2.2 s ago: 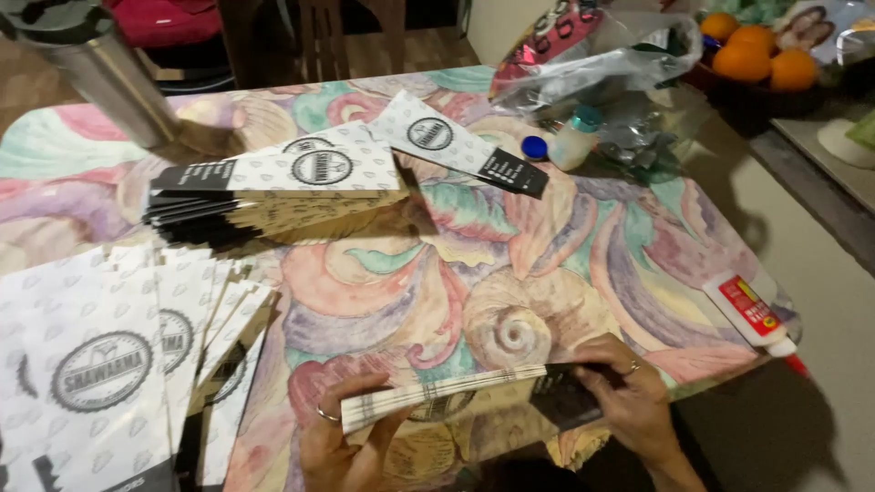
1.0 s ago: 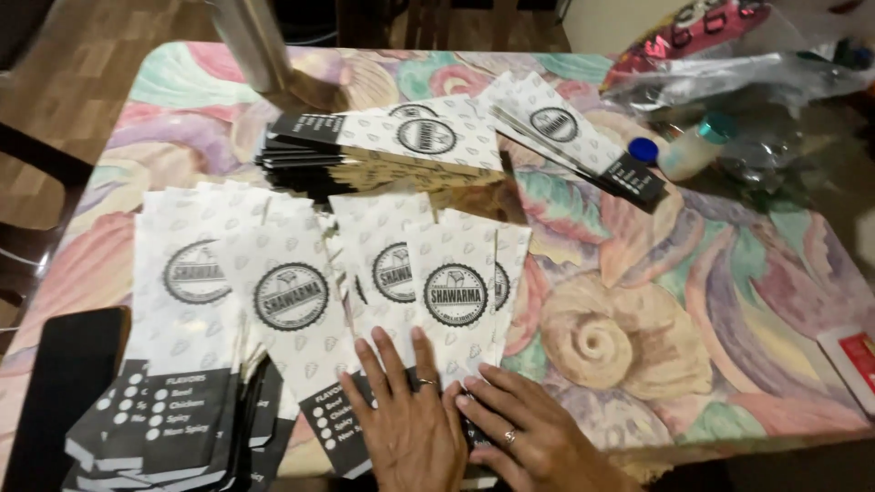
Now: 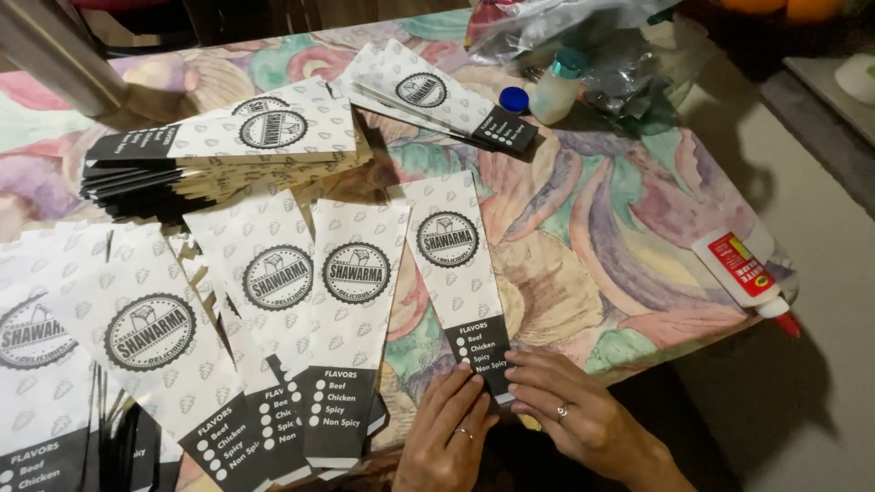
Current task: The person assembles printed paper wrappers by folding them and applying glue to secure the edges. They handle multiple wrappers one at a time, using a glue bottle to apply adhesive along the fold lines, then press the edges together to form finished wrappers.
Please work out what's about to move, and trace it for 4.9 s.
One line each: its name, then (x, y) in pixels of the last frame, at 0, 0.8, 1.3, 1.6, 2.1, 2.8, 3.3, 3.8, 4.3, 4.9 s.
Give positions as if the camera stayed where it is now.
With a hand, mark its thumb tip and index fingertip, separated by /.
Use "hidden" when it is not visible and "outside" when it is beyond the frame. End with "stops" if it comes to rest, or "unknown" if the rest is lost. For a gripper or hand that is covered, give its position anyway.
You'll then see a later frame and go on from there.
shawarma paper wrapper: (458, 280) (459, 278) (481, 271) (609, 235) (628, 229) (628, 229) (628, 229) (628, 229) (654, 221) (655, 223)
shawarma paper wrapper: (350, 314) (350, 314) (357, 310) (394, 303) (478, 281) (471, 277) (468, 273) (469, 275) (568, 241) (599, 239)
left hand: (500, 415)/(489, 399) (487, 386)/(486, 384) (429, 394)/(418, 360) (428, 396)/(437, 341) (500, 380)/(494, 364) (511, 394)/(500, 394) (498, 395)/(497, 384) (511, 377)/(500, 354) (587, 355)/(602, 321) (633, 349)/(638, 307)
right hand: (512, 409)/(509, 395) (514, 381)/(513, 377) (530, 377)/(517, 359) (653, 336)/(635, 312) (562, 388)/(557, 375) (524, 392)/(526, 389) (521, 387)/(522, 380) (602, 322)/(584, 302) (681, 312)/(670, 290) (689, 316)/(679, 296)

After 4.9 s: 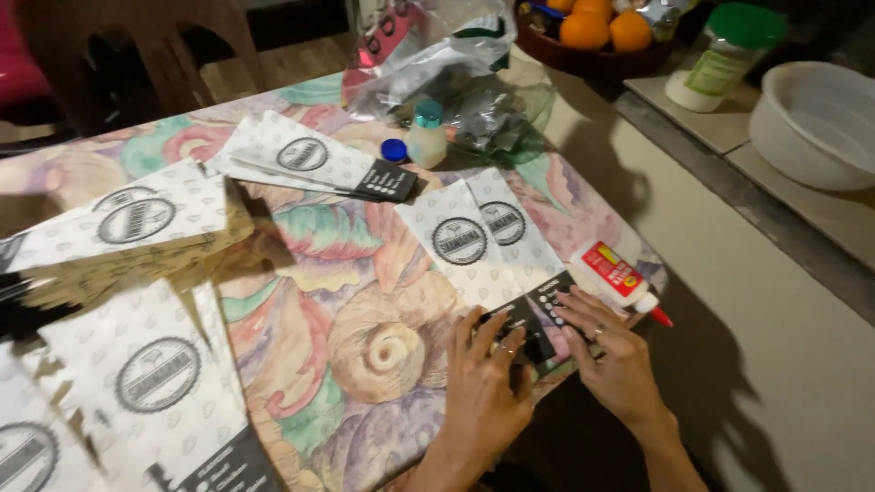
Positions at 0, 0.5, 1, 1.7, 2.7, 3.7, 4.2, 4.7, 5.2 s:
shawarma paper wrapper: (178, 407) (181, 409) (304, 356) (302, 355) (424, 293) stops
shawarma paper wrapper: hidden hidden (180, 391) (180, 391) (180, 391) (178, 392) (319, 343) (327, 347) (330, 346)
left hand: (525, 369)/(522, 328) (285, 480)/(269, 409) (356, 446)/(340, 411) (361, 465)/(357, 469) (473, 394)/(476, 356) outside/(204, 454) (334, 483)/(328, 457) (383, 474)/(373, 467) (363, 459)/(368, 450)
right hand: (566, 329)/(554, 311) (565, 342)/(561, 328) (390, 482)/(377, 456) (378, 457)/(381, 453) (519, 360)/(516, 337) outside/(253, 469) (383, 475)/(361, 436) (392, 464)/(387, 455) (396, 437)/(392, 440)

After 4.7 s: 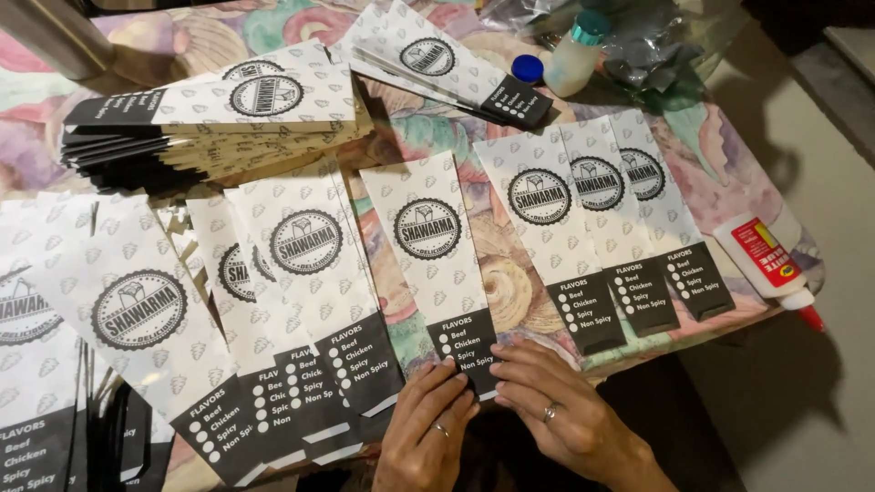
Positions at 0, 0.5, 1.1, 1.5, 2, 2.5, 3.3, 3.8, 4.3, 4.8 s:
shawarma paper wrapper: (439, 269) (442, 269) (500, 251) (511, 252) (511, 252) (511, 252) (511, 252) (510, 252) (516, 252) (507, 255)
shawarma paper wrapper: (324, 283) (324, 283) (324, 283) (324, 283) (353, 280) (404, 276) (417, 276) (423, 275) (449, 267) (443, 271)
left hand: (482, 406)/(473, 398) (466, 388)/(472, 380) (528, 367)/(534, 333) (488, 368)/(488, 339) (364, 404)/(328, 352) (379, 406)/(384, 380) (450, 392)/(444, 392) (452, 396)/(459, 369) (476, 393)/(483, 359) (350, 419)/(311, 365)
right hand: (495, 400)/(493, 391) (502, 375)/(500, 377) (593, 352)/(592, 323) (571, 353)/(567, 332) (418, 432)/(402, 379) (459, 417)/(451, 376) (466, 393)/(474, 392) (542, 365)/(533, 347) (539, 373)/(537, 345) (373, 446)/(354, 386)

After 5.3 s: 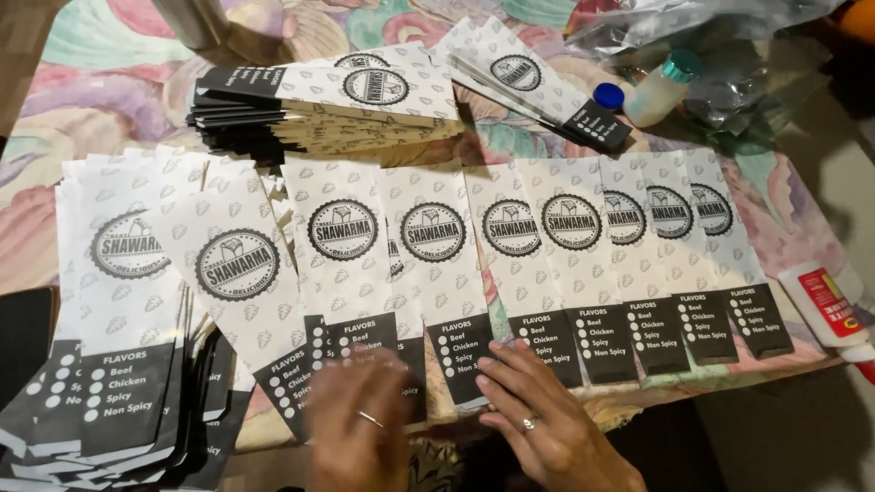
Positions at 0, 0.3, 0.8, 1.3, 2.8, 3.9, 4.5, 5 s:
shawarma paper wrapper: (443, 276) (450, 279) (452, 277) (454, 275) (501, 271) stops
shawarma paper wrapper: (402, 294) (402, 294) (402, 294) (402, 294) (404, 287) (436, 291) (431, 300) (424, 296)
shawarma paper wrapper: (256, 303) (256, 303) (256, 303) (256, 303) (256, 303) (249, 288) (289, 290) (304, 311)
shawarma paper wrapper: (350, 273) (350, 273) (350, 273) (350, 273) (319, 276) (317, 283) (284, 338) (284, 338)
left hand: (408, 393)/(403, 380) (477, 420)/(469, 404) (472, 395)/(471, 390) (468, 401)/(473, 371) (375, 370)/(372, 325) (384, 348)/(361, 283) (311, 359)/(288, 333) (266, 366)/(261, 318)
right hand: (479, 419)/(477, 377) (488, 418)/(488, 394) (487, 397)/(493, 392) (540, 384)/(530, 364) (437, 426)/(423, 383) (523, 370)/(526, 353) (493, 400)/(486, 379) (471, 414)/(451, 395)

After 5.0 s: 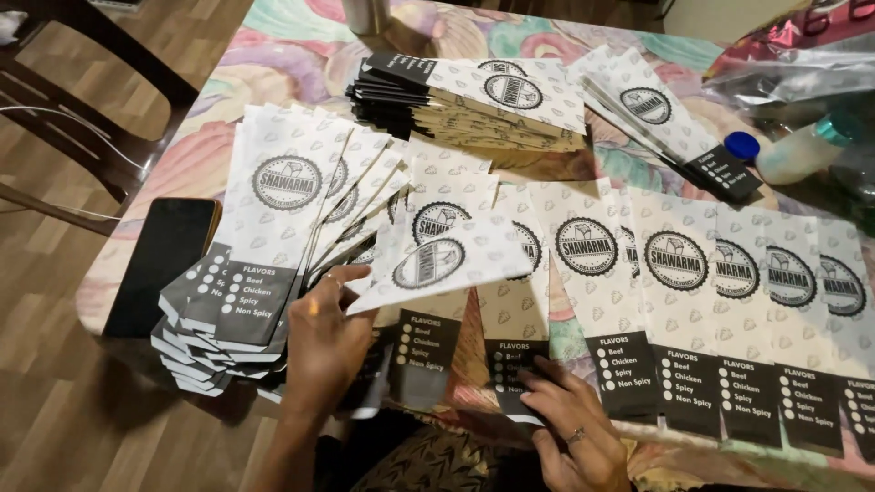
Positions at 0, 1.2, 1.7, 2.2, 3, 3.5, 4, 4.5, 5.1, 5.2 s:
shawarma paper wrapper: (515, 295) (514, 297) (509, 293) (499, 277) stops
shawarma paper wrapper: (403, 280) (317, 223) (257, 232) (257, 232) (257, 232) (257, 232) (667, 222) (605, 254) (323, 231) (324, 236)
shawarma paper wrapper: (432, 298) (331, 258) (316, 240) (316, 240) (316, 240) (316, 240) (316, 240) (316, 240) hidden hidden
left hand: (364, 317)/(368, 275) (305, 255)/(268, 214) (288, 280)/(262, 236) (490, 411)/(489, 396) (474, 380)/(482, 381) (470, 383)/(491, 371) (480, 373)/(494, 355) (552, 334)/(547, 298) (321, 262)/(312, 228) (332, 257)/(319, 241)
right hand: (540, 417)/(526, 392) (545, 414)/(522, 395) (505, 417)/(509, 384) (499, 419)/(512, 385) (511, 387)/(514, 386) (686, 290)/(697, 266) (699, 253)/(707, 212) (634, 291)/(644, 276) (613, 358)/(609, 335) (592, 379)/(588, 345)

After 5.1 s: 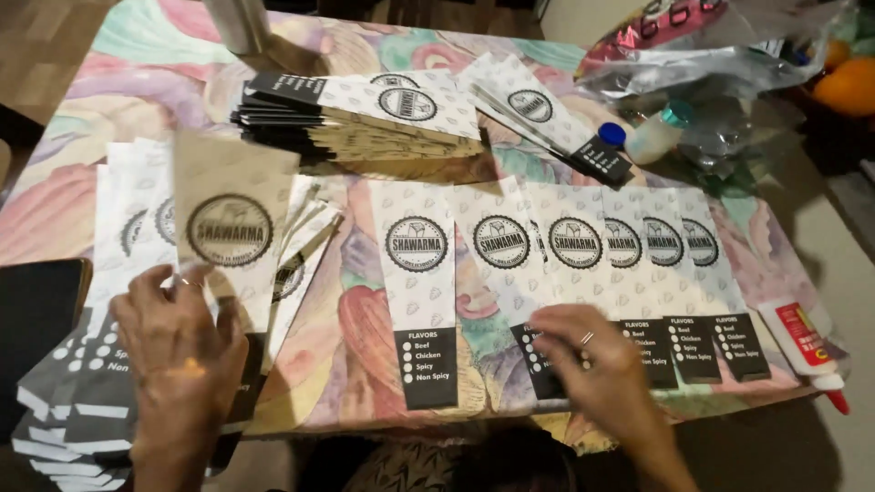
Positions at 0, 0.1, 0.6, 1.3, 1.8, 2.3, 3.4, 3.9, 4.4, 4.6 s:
shawarma paper wrapper: (543, 260) (543, 260) (543, 260) (543, 260) (543, 260) (553, 277) (534, 287) stops
shawarma paper wrapper: (514, 280) (519, 282) (512, 281) (471, 291) (483, 286) stops
shawarma paper wrapper: (228, 271) (231, 275) (232, 281) (232, 281) (232, 281) (232, 281) (232, 281) (316, 293) (356, 291) (351, 292)
shawarma paper wrapper: hidden hidden hidden hidden hidden hidden hidden (257, 298) (278, 294) (275, 294)
left hand: (230, 305)/(213, 271) (242, 298)/(225, 282) (450, 400)/(443, 332) (453, 402)/(452, 341) (468, 402)/(473, 354) (504, 405)/(507, 366) (434, 400)/(432, 362) (369, 409)/(359, 324) (343, 389)/(377, 328) (352, 387)/(372, 341)
right hand: (535, 344)/(528, 324) (521, 368)/(512, 337) (516, 406)/(515, 351) (503, 415)/(494, 373) (510, 403)/(511, 365) (551, 396)/(551, 366) (481, 408)/(476, 382) (437, 416)/(431, 385) stops

